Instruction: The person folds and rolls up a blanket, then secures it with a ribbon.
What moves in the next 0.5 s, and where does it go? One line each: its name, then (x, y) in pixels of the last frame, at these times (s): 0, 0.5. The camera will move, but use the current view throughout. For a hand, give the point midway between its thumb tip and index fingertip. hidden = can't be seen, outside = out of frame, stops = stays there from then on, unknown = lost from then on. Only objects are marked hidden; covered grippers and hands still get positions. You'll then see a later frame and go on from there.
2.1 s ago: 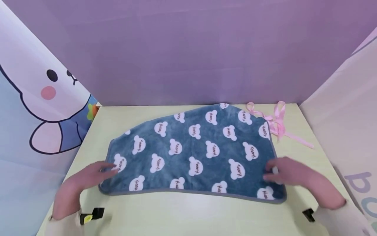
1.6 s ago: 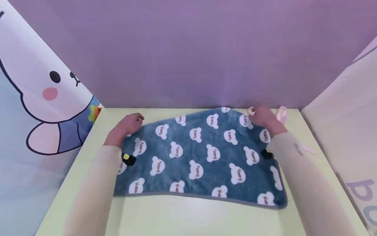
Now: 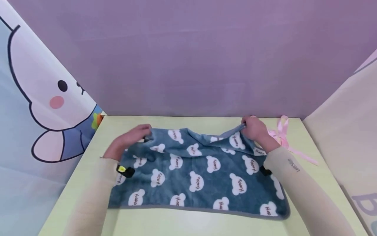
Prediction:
right hand: (244, 128) (247, 118)

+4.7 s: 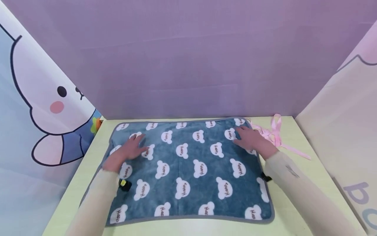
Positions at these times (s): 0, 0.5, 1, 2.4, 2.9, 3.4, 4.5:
blue blanket with white bear print: (181, 165) (176, 164) (177, 164) (175, 164) (174, 165) (174, 165) (175, 158)
left hand: (143, 141) (141, 128) (140, 128) (130, 196) (98, 218) (78, 218) (68, 188)
right hand: (233, 135) (220, 129) (227, 129) (234, 216) (255, 220) (254, 211) (262, 198)

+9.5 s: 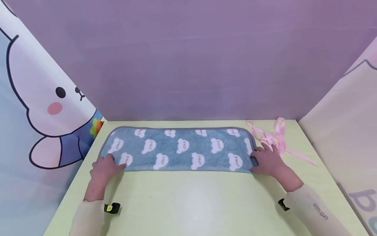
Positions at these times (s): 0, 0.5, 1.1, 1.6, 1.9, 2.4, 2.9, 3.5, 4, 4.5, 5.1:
blue blanket with white bear print: (180, 149) (181, 150) (185, 150) (186, 151) (186, 151) (189, 151) stops
left hand: (118, 162) (119, 162) (120, 163) (120, 163) (113, 163) (111, 163) (129, 160) (128, 161) (183, 155) (255, 169) (263, 172)
right hand: (251, 163) (253, 165) (250, 143) (246, 134) (245, 135) (251, 134) (251, 134) (244, 133) (246, 132) (246, 133) (250, 134)

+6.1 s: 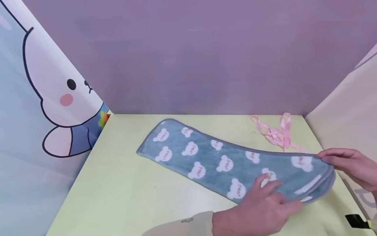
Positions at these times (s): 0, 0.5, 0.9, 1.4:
blue blanket with white bear print: (227, 168) (222, 162) (217, 162) (192, 151)
left hand: (288, 205) (236, 189) (202, 177) (158, 151)
right hand: (319, 158) (281, 146) (236, 130) (187, 114)

